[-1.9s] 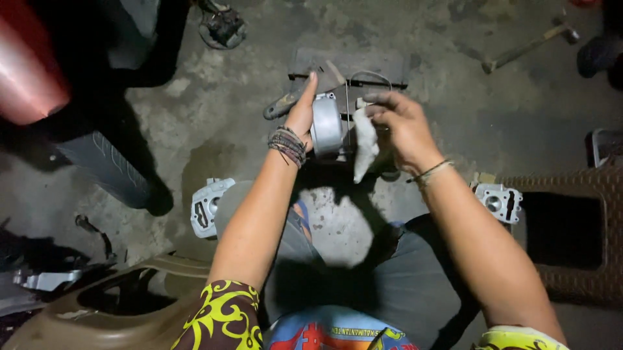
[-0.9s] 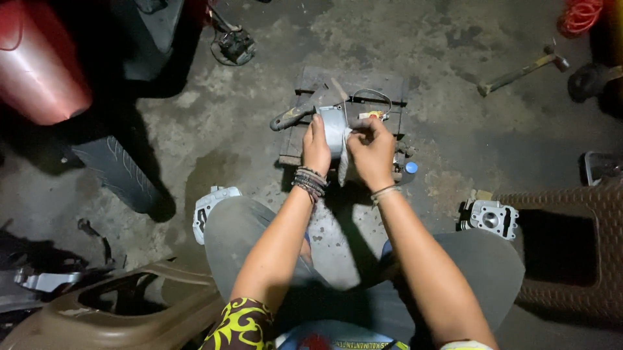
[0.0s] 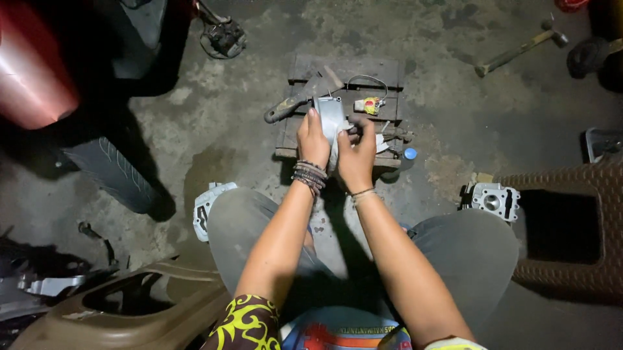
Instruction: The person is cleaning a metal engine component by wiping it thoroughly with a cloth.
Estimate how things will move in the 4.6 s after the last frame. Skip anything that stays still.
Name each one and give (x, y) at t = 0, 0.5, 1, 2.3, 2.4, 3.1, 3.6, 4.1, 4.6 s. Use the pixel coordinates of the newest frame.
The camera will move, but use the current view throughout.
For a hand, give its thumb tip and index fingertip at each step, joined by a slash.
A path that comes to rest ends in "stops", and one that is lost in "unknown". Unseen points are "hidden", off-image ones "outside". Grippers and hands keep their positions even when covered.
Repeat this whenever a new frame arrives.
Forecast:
white cloth rag: (336, 151) (335, 154) (334, 150) (336, 145) (334, 142) (334, 150) (338, 142) (341, 134) (336, 122)
right hand: (344, 131)/(352, 118) (340, 115)/(349, 105) (332, 99)/(345, 89) (337, 106)/(353, 92) (333, 94)/(347, 83) (334, 110)/(350, 93) (338, 141)/(356, 120) (333, 132)/(354, 111) (321, 113)/(344, 91)

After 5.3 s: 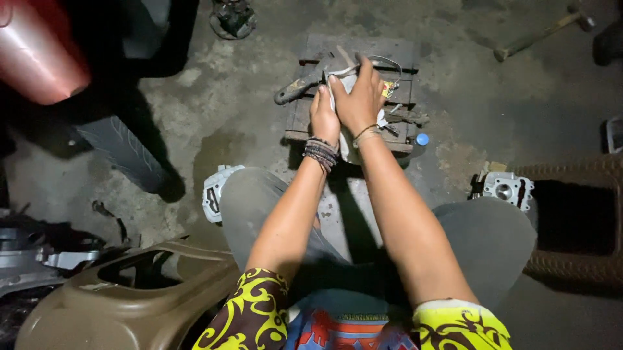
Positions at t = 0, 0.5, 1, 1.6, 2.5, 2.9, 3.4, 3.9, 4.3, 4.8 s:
silver metal engine cover: (340, 83) (342, 84) (348, 82) (347, 88) (345, 78) (353, 91) (345, 83) (344, 85) (356, 93) (346, 92)
white cloth rag: (344, 87) (347, 94) (351, 94) (356, 107) (347, 101) (356, 113) (351, 109) (354, 118) (351, 147) (359, 109)
left hand: (322, 86)/(335, 79) (323, 92)/(332, 84) (332, 90)/(346, 85) (332, 87)/(346, 81) (335, 91)/(350, 90) (340, 92)/(351, 85) (335, 92)/(349, 98) (341, 92)/(351, 92) (344, 91)/(348, 87) (339, 91)/(344, 85)
right hand: (333, 79)/(357, 56) (331, 88)/(364, 59) (337, 87)/(369, 61) (341, 104)/(375, 77) (339, 59)/(370, 41) (345, 107)/(373, 81) (346, 61)/(372, 39) (350, 65)/(376, 42) (356, 105)/(381, 81) (360, 56)/(383, 31)

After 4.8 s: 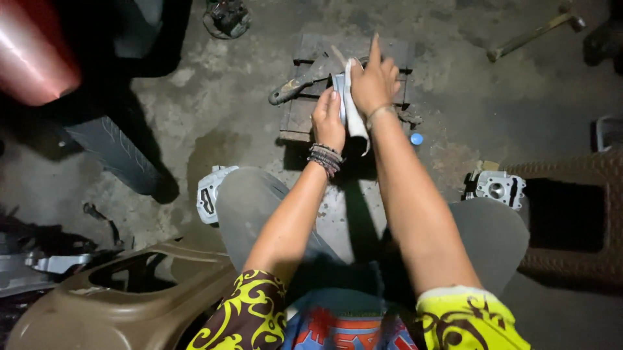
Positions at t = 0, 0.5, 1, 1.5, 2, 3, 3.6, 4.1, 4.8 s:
silver metal engine cover: (341, 95) (339, 95) (347, 96) (348, 95) (344, 93) (346, 96) (345, 87) (355, 84) (349, 87)
white cloth rag: (354, 112) (345, 122) (338, 152) (347, 152) (342, 142) (359, 124) (354, 119) (356, 122) (357, 126)
left hand: (334, 94)/(339, 88) (326, 94)/(342, 87) (332, 92)/(345, 86) (331, 90)/(340, 85) (326, 77)/(341, 80) (327, 102)/(341, 89) (314, 97)/(348, 74) (322, 114)/(354, 84) (314, 117)/(338, 85)
right hand: (355, 60)/(377, 35) (340, 73)/(368, 39) (343, 117)/(362, 82) (349, 100)/(376, 65) (353, 102)/(377, 74) (370, 67)/(403, 34) (365, 62)/(404, 24) (368, 73)/(400, 25) (369, 76)/(398, 31)

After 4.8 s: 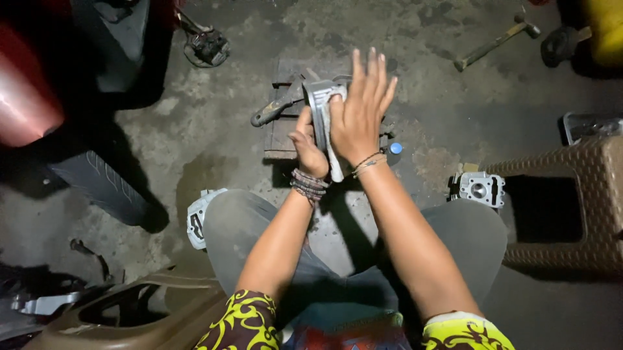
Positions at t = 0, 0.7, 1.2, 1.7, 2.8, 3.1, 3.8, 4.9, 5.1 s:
silver metal engine cover: (322, 105) (309, 110) (311, 118) (316, 115) (308, 103) (314, 101) (321, 118) (293, 122) (289, 123)
white cloth rag: (332, 141) (321, 128) (332, 143) (330, 140) (317, 127) (323, 133) (341, 135) (358, 103) (339, 102)
left hand: (291, 135)/(313, 103) (264, 117)/(303, 94) (270, 112)/(305, 94) (282, 114)/(314, 96) (256, 114)/(295, 80) (282, 117)/(320, 85) (274, 113)/(322, 90) (238, 101)/(279, 92) (233, 103)/(278, 95)
right hand: (338, 94)/(359, 52) (322, 122)/(343, 87) (326, 92)/(345, 61) (318, 80)/(344, 41) (318, 125)/(335, 86) (315, 81)/(329, 36) (340, 77)/(335, 61) (397, 72)/(373, 69) (354, 95)/(346, 75)

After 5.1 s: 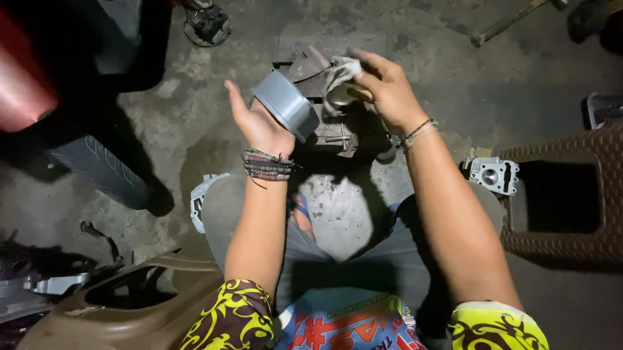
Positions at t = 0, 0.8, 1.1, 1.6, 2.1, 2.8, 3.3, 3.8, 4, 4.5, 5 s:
silver metal engine cover: (286, 105) (270, 106) (273, 105) (264, 104) (264, 98) (270, 96) (219, 97) (272, 91) (296, 92) (314, 86) (321, 85)
white cloth rag: (341, 82) (316, 100) (316, 100) (316, 100) (316, 100) (316, 100) (306, 106) (354, 89) (390, 117) (327, 129) (336, 122)
dark rusty metal tool: hidden hidden hidden (341, 126) (375, 99) (373, 93) hidden hidden hidden (381, 108) hidden
left hand: (226, 84)/(274, 75) (213, 86)/(253, 77) (216, 86)/(256, 77) (206, 84)/(246, 76) (202, 86)/(217, 76) (189, 78)/(270, 57) (123, 99)/(162, 81) (194, 70)/(261, 56) (243, 59)/(290, 58) (275, 63)/(299, 75) (282, 65)/(306, 70)
right hand: (356, 74)/(348, 51) (349, 110)/(348, 107) (350, 112)/(346, 107) (354, 138)/(329, 116) (377, 104)/(384, 41) (376, 93)/(380, 72) (334, 106)/(309, 92) (380, 76)/(383, 80) (411, 80)/(408, 84) (329, 123)/(323, 119) (342, 115)/(339, 112)

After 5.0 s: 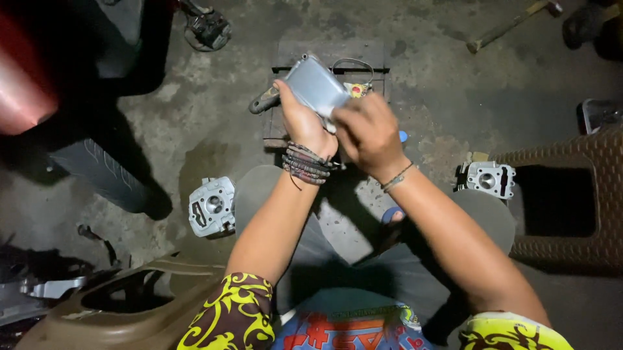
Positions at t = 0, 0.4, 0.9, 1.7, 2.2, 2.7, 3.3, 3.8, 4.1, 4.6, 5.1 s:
silver metal engine cover: (316, 89) (321, 94) (323, 97) (346, 84) (342, 86) (331, 82) (331, 79) (352, 77) (349, 72) stops
white cloth rag: (330, 126) (353, 115) (382, 96) (335, 108) (336, 117) (340, 121) (328, 101) (343, 89) (353, 102) (347, 93) (345, 89)
left hand: (277, 70)/(301, 75) (287, 69)/(305, 76) (274, 75)/(304, 73) (281, 91)/(335, 60) (273, 82)/(317, 62) (262, 79)/(304, 55) (261, 86)/(307, 70) (301, 113)/(345, 66) (293, 110)/(331, 66) (305, 117)/(329, 71) (319, 124)/(339, 61)
right hand: (336, 119)/(334, 116) (358, 99)/(354, 100) (394, 78)/(396, 76) (341, 118)/(340, 112) (345, 127)/(341, 122) (350, 125)/(341, 120) (331, 122)/(327, 106) (345, 129)/(350, 78) (348, 152)/(345, 97) (344, 141)/(341, 88) (343, 130)/(336, 82)

